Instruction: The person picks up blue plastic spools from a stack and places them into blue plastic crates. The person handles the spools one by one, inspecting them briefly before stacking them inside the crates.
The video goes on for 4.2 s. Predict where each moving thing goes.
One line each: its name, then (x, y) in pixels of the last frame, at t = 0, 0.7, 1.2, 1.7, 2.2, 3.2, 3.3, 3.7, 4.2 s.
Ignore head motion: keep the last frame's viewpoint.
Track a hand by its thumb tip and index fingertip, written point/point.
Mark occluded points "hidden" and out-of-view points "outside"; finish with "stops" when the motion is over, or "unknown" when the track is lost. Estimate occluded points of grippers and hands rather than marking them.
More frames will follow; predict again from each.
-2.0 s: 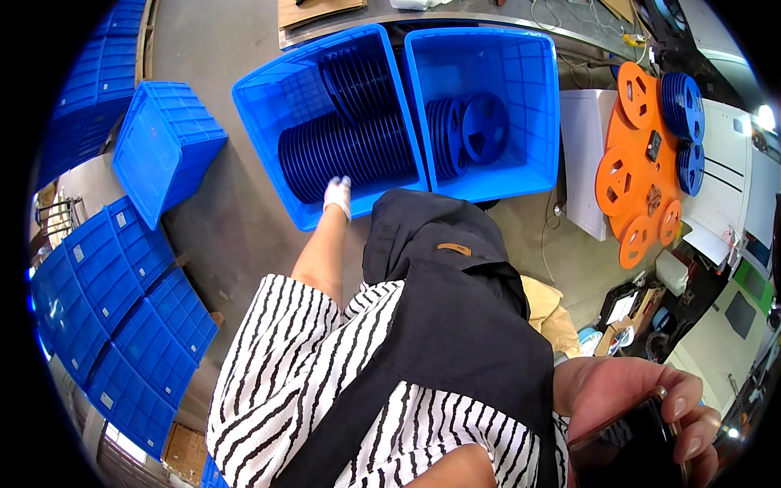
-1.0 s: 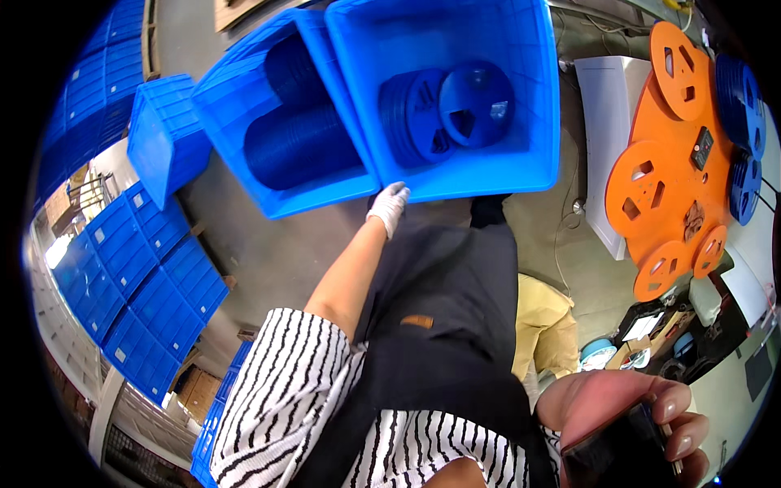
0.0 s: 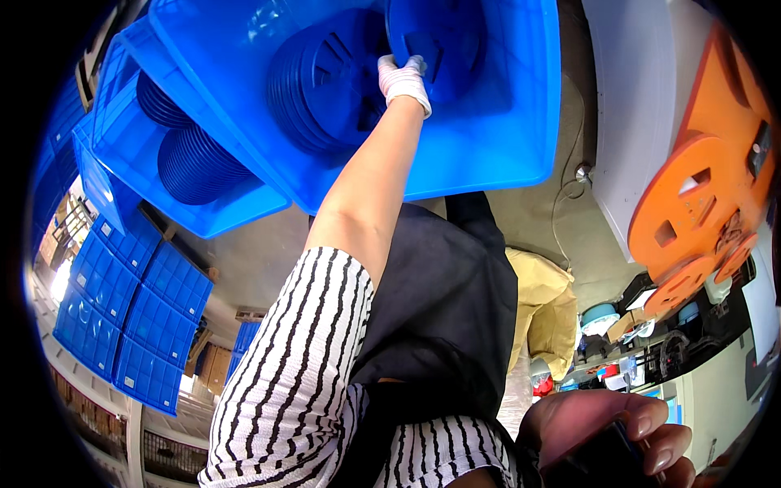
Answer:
blue plastic spool: (436, 39) (152, 286) (77, 318) (90, 337) (75, 387) (78, 339) (78, 337) (80, 337) (87, 326)
left hand: (421, 59)/(406, 56) (130, 275)/(139, 248) (79, 326)/(87, 294) (90, 329)/(94, 316) (101, 385)/(83, 363) (161, 380)/(148, 366) (165, 380)/(152, 367) (171, 385)/(158, 372) (182, 389)/(167, 371)

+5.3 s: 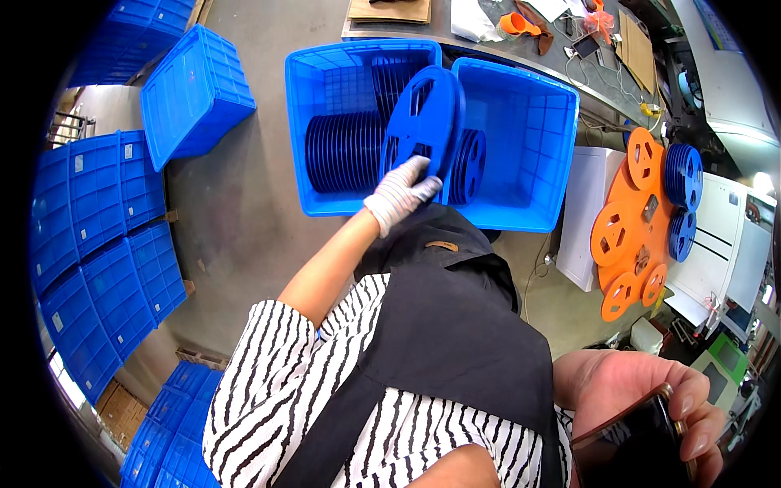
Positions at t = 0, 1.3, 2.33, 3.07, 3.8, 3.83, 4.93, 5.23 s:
blue plastic spool: (422, 137) (357, 131) (369, 109) (328, 142) (328, 143) (328, 143) hidden hidden
black smartphone: (630, 445) (619, 443) (664, 338) (663, 357) (671, 319) (671, 312) (612, 228) (610, 231)
left hand: (436, 181)/(433, 169) (288, 164)/(298, 154) (350, 102)/(353, 101) (359, 139)/(342, 135) (416, 186)/(412, 184) (421, 187)/(416, 185) (466, 154)/(449, 130) (470, 155)/(452, 138)

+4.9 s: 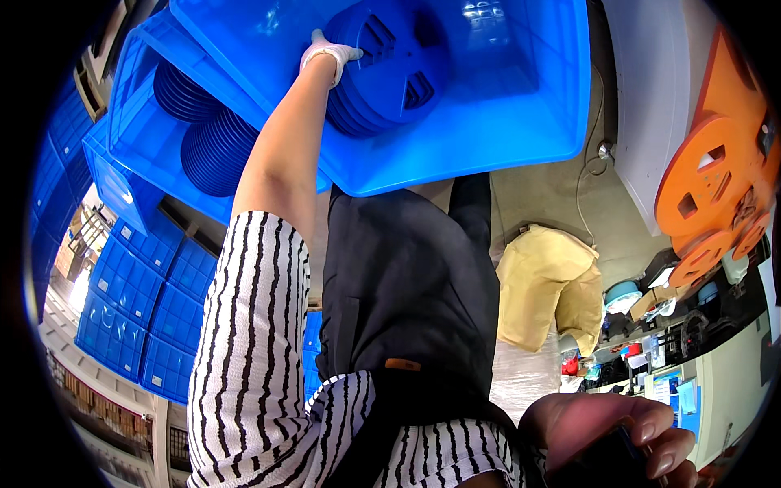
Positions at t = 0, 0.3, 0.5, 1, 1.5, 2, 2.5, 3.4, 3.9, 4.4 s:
stack of blue plastic spools: (383, 66) (389, 63) (389, 63) (406, 59) (451, 51) (458, 72) (460, 81) (455, 103) (452, 105) (453, 94)
black smartphone: (598, 462) (594, 455) (584, 458) (563, 441) (584, 445) (608, 432) (604, 430) (604, 417) (595, 421) (604, 392)
left hand: (358, 54)/(315, 34) (368, 51)/(337, 33) (368, 50)/(340, 40) (392, 46)/(363, 36) (459, 29)/(450, 12) (460, 78)/(431, 59) (456, 96)/(431, 60) (434, 132)/(425, 107) (420, 87)/(410, 76) (496, 88)/(468, 66)
right hand: outside outside outside outside outside/(652, 473) (626, 479)/(662, 468) (613, 478)/(659, 470) (618, 470)/(666, 453) (591, 473)/(654, 444) (627, 442)/(675, 413)

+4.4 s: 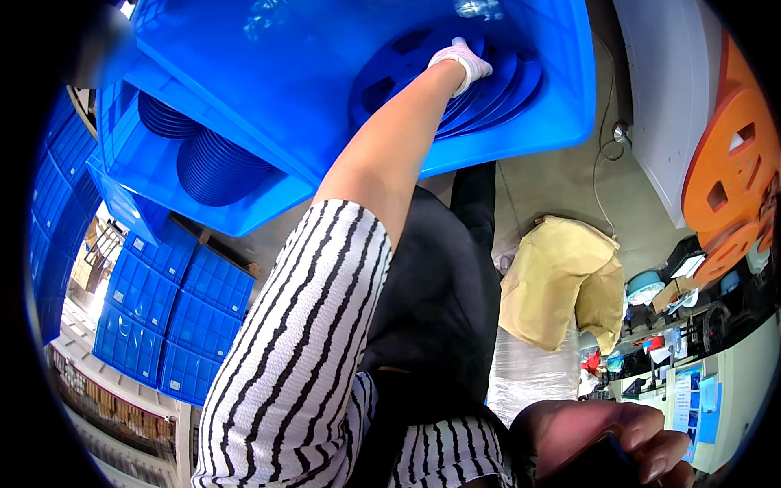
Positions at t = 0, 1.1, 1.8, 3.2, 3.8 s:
stack of blue plastic spools: (447, 81) (447, 77) (451, 73) (157, 398) (138, 360)
black smartphone: (591, 466) (638, 361) (668, 329) hidden hidden
left hand: (491, 70)/(459, 48) (512, 58)/(498, 47) (541, 82)/(525, 58) (177, 419)/(162, 369) (126, 366)/(117, 348)
right hand: outside (700, 396)/(719, 351) (702, 359)/(736, 319) unknown

